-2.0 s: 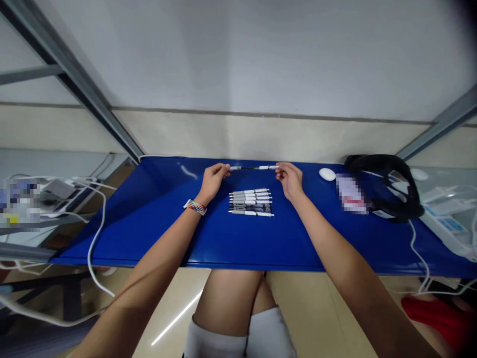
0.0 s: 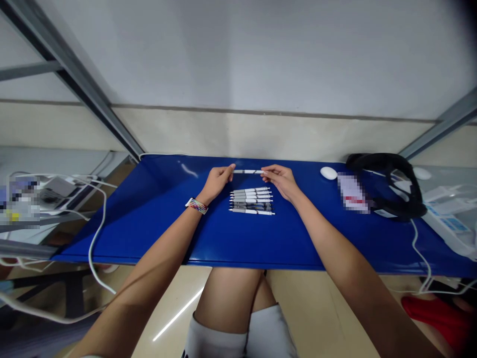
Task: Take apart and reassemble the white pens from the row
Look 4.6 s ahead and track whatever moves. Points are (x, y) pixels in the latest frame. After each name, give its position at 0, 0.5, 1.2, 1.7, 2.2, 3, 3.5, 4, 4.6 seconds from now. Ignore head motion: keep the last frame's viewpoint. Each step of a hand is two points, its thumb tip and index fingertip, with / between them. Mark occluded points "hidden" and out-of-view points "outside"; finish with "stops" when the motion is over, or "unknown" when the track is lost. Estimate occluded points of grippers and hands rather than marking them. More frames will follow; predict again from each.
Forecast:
left hand: (236, 165)/(232, 182) (239, 170)/(241, 163) (241, 172)/(240, 159) (241, 173)/(239, 159) (242, 176)/(242, 173) (242, 172)/(241, 170) stops
right hand: (263, 173)/(263, 170) (265, 171)/(264, 170) (265, 171)/(264, 170) (265, 171)/(264, 170) (266, 171)/(264, 170) (273, 165)/(265, 164) (273, 164)/(269, 163) (275, 161)/(270, 163) (276, 161)/(270, 162)

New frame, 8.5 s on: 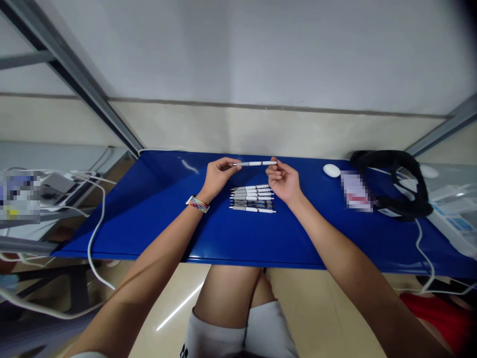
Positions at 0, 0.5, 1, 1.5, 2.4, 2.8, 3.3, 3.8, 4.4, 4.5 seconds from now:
white pen with grey grip: (254, 163) (253, 166) (251, 180) (251, 184) stops
white pen with grey grip: (253, 210) (253, 210) (253, 210) (253, 210) (253, 210) (249, 212) (248, 213) (252, 197) (255, 178) (256, 179)
left hand: (243, 167)/(241, 163) (241, 170)/(240, 168) (241, 179)/(241, 183) (241, 183)/(242, 186) (241, 179)/(243, 181) (240, 177)/(242, 180) (238, 173)/(240, 178) (236, 167)/(240, 177) (248, 177)/(246, 171) (250, 179)/(248, 174)
right hand: (275, 161)/(276, 158) (269, 163)/(268, 161) (264, 178)/(262, 178) (265, 181)/(263, 183) (258, 190)/(255, 192) (238, 216)/(243, 217) (240, 214)/(239, 215) (244, 196)/(239, 196) (254, 178)/(252, 177) (253, 180)/(250, 179)

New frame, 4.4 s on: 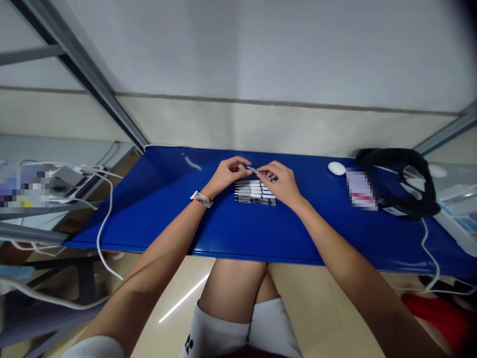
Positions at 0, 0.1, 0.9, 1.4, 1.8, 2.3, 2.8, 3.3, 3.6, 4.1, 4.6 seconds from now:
white pen with grey grip: (259, 174) (261, 175) (256, 163) (254, 163) (254, 163) (257, 160) (259, 159) (255, 164) stops
left hand: (253, 172)/(251, 167) (255, 174)/(253, 169) (245, 165)/(244, 163) (247, 165)/(244, 161) (243, 159)/(241, 167) (240, 158)/(239, 162) (236, 159)/(237, 156) (242, 159)/(240, 169) (245, 162)/(243, 164) (246, 167)/(243, 150) (245, 162)/(244, 170)
right hand: (258, 174)/(256, 173) (257, 176)/(255, 175) (273, 162)/(272, 162) (271, 163)/(270, 161) (271, 163)/(271, 161) (276, 160)/(275, 159) (282, 160)/(281, 160) (272, 165)/(271, 163) stops

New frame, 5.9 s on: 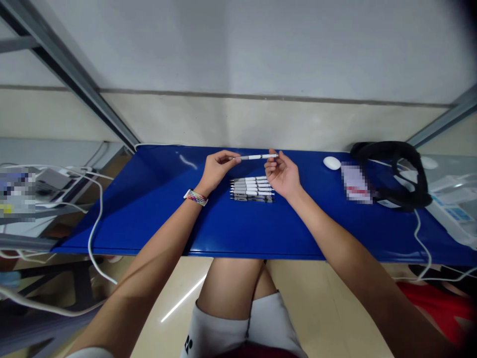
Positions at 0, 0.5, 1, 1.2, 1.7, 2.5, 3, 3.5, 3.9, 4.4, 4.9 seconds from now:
white pen with grey grip: (256, 157) (256, 157) (255, 158) (255, 158) (255, 158) (249, 170) (251, 176) stops
left hand: (241, 160)/(240, 158) (242, 161)/(240, 159) (242, 161)/(240, 159) (242, 162)/(240, 160) (242, 161)/(240, 159) (241, 171)/(242, 170) (242, 176)/(243, 179) (239, 177)/(243, 179) (240, 177)/(243, 179) (242, 170)/(245, 171) (237, 166)/(244, 167)
right hand: (276, 149)/(270, 149) (277, 149)/(270, 150) (277, 152)/(270, 150) (277, 153)/(270, 151) (275, 151)/(268, 149) (263, 169)/(261, 169) (313, 157)/(312, 163) (320, 155)/(318, 162) (269, 169)/(263, 171) (267, 172)/(262, 173) (267, 170)/(261, 165)

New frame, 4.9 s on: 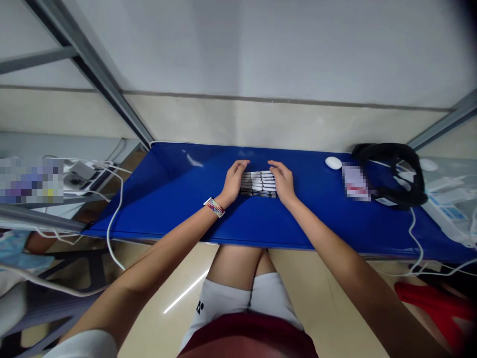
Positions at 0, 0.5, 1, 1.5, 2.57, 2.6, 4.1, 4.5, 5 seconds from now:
left hand: (244, 162)/(251, 163) (242, 164)/(250, 168) (244, 165)/(250, 170) (243, 169)/(247, 173) (224, 161)/(226, 156) stops
right hand: (272, 167)/(266, 162) (269, 166)/(263, 168) (267, 169)/(261, 170) (265, 170)/(259, 173) (287, 161)/(288, 155) stops

